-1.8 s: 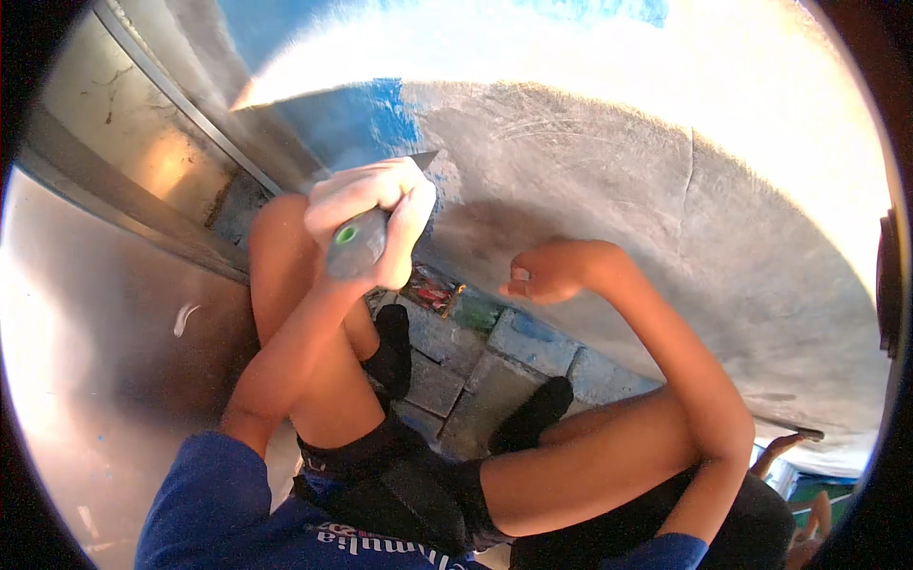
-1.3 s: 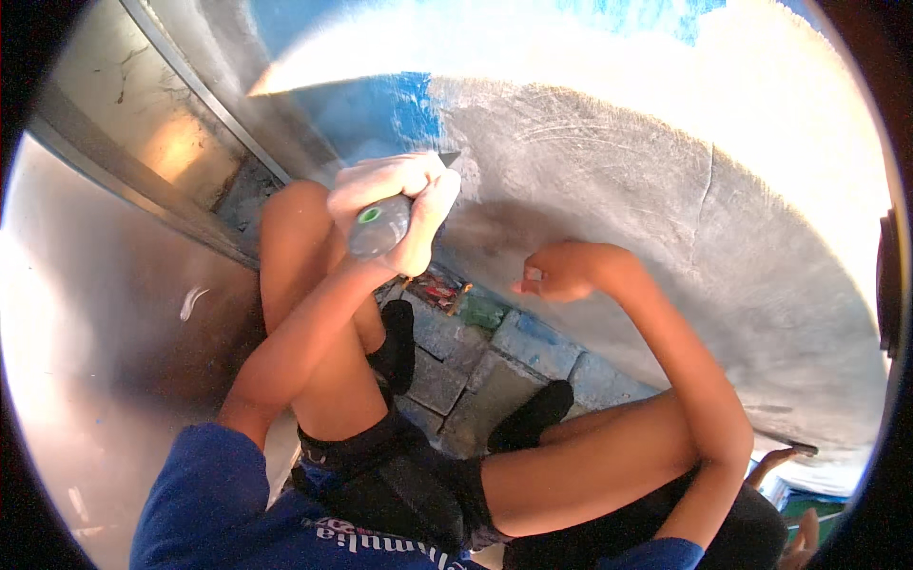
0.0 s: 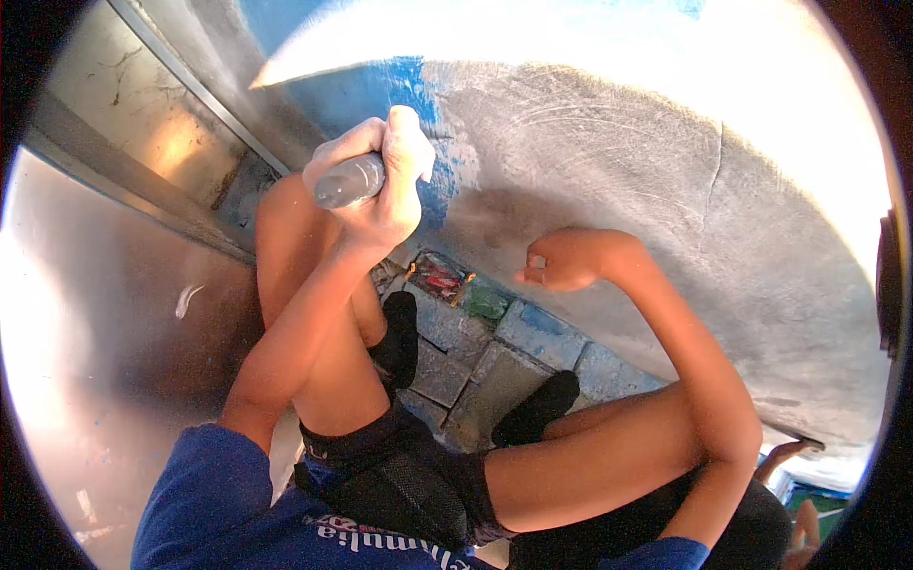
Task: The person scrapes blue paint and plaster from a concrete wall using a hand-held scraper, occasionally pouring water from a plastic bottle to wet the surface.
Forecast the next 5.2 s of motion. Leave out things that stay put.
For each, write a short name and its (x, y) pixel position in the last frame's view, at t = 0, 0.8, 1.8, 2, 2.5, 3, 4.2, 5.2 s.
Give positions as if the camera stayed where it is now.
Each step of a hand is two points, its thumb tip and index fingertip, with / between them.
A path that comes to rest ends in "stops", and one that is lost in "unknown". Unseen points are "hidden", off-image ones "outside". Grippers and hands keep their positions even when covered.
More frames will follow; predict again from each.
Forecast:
grey-handled paint scraper: (378, 168) (371, 161) (395, 158) (393, 151) (377, 144) (413, 167) (397, 150) (530, 300)
left hand: (401, 118)/(406, 164) (390, 107)/(408, 157) (430, 107)/(424, 160) (434, 110)/(426, 160) (415, 98)/(410, 152) (463, 121)/(444, 164) (441, 108)/(427, 158) (555, 397)/(530, 351)
right hand: (519, 283)/(541, 281) (518, 285)/(539, 279) (516, 286)/(538, 281) (512, 282)/(532, 273) (529, 281)/(547, 272) (524, 291)/(540, 280) (529, 300)/(565, 304) (625, 273)/(617, 257)

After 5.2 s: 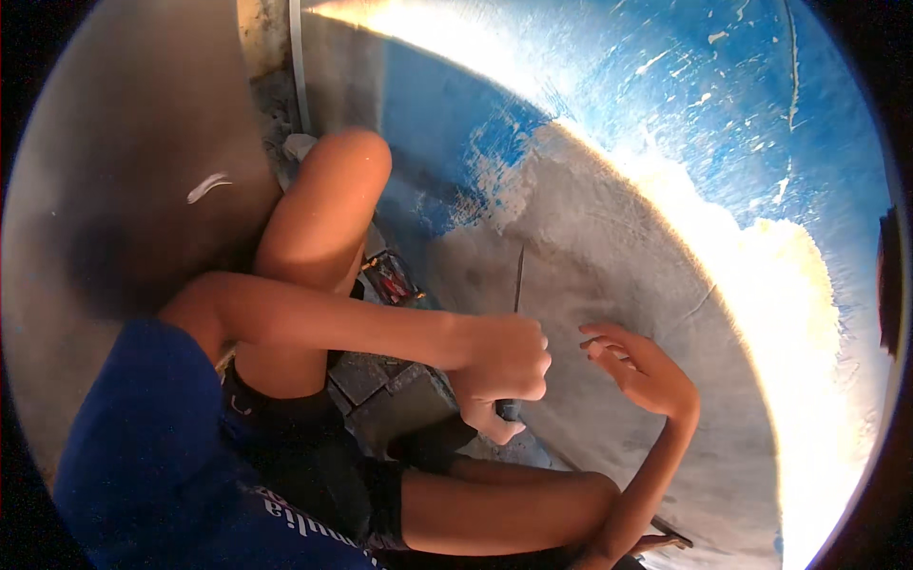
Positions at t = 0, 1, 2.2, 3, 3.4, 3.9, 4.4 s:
grey-handled paint scraper: (514, 342) (510, 303) (524, 271) (521, 238) (503, 146) (638, 130) (562, 124)
left hand: (508, 427)/(496, 383) (511, 379)/(506, 343) (536, 328)/(525, 297) (552, 310)/(521, 275) (564, 128)/(522, 175) (737, 143)/(657, 138) (642, 112)/(619, 128)
right hand: (594, 351)/(586, 336) (611, 352)/(601, 337) (589, 349)/(582, 340) (579, 350)/(571, 339) (565, 341)/(564, 336) (555, 339)/(556, 331) (535, 334)/(535, 330)

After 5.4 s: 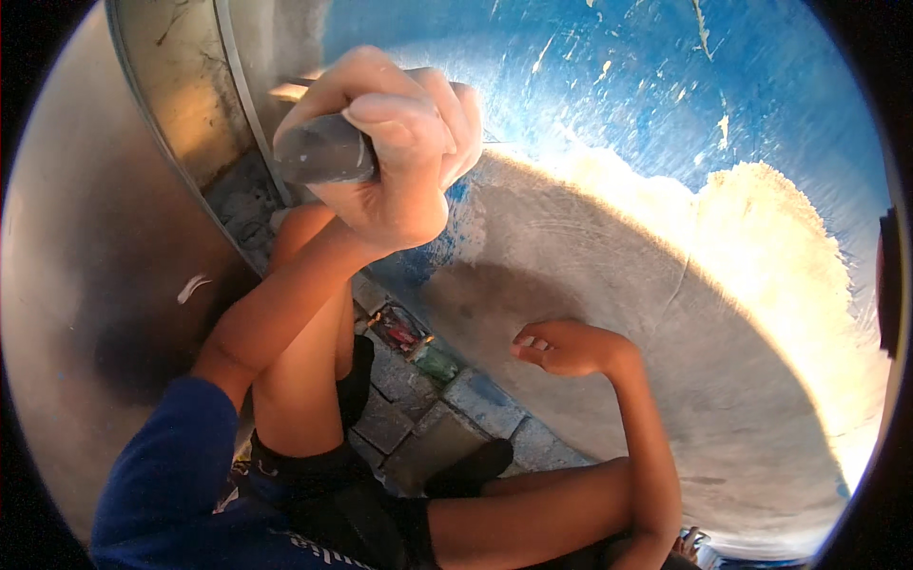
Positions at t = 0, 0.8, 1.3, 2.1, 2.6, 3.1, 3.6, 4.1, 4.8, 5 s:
grey-handled paint scraper: (371, 150) (430, 176) (408, 173) (416, 171) (426, 171) (403, 162) (426, 156) (407, 174) (422, 162) (402, 164)
left hand: (442, 112)/(433, 139) (525, 160)/(488, 171) (476, 156)/(455, 164) (486, 175)/(470, 173) (481, 170)/(464, 163) (465, 178)/(462, 165) (490, 181)/(473, 164) (472, 188)/(468, 165) (493, 170)/(477, 158) (463, 181)/(462, 161)
right hand: (515, 351)/(522, 347) (519, 352)/(524, 349) (513, 353)/(520, 348) (511, 357)/(515, 350) (508, 355)/(514, 351) (513, 357)/(515, 351) (509, 358)/(510, 353) stops

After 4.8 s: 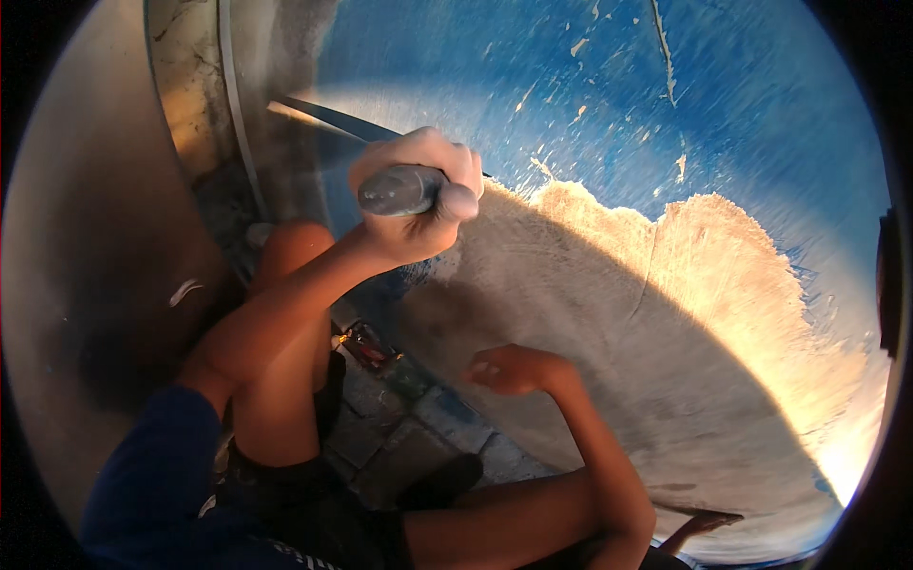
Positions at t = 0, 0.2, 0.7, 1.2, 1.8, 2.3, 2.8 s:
grey-handled paint scraper: (421, 188) (407, 189) (414, 182) (429, 185) (429, 193) (533, 390) (508, 359)
left hand: (482, 199)/(466, 187) (460, 207)/(456, 189) (470, 189)/(458, 180) (485, 188)/(471, 186) (489, 200)/(472, 197) (540, 449)/(572, 392) (530, 408)/(532, 375)

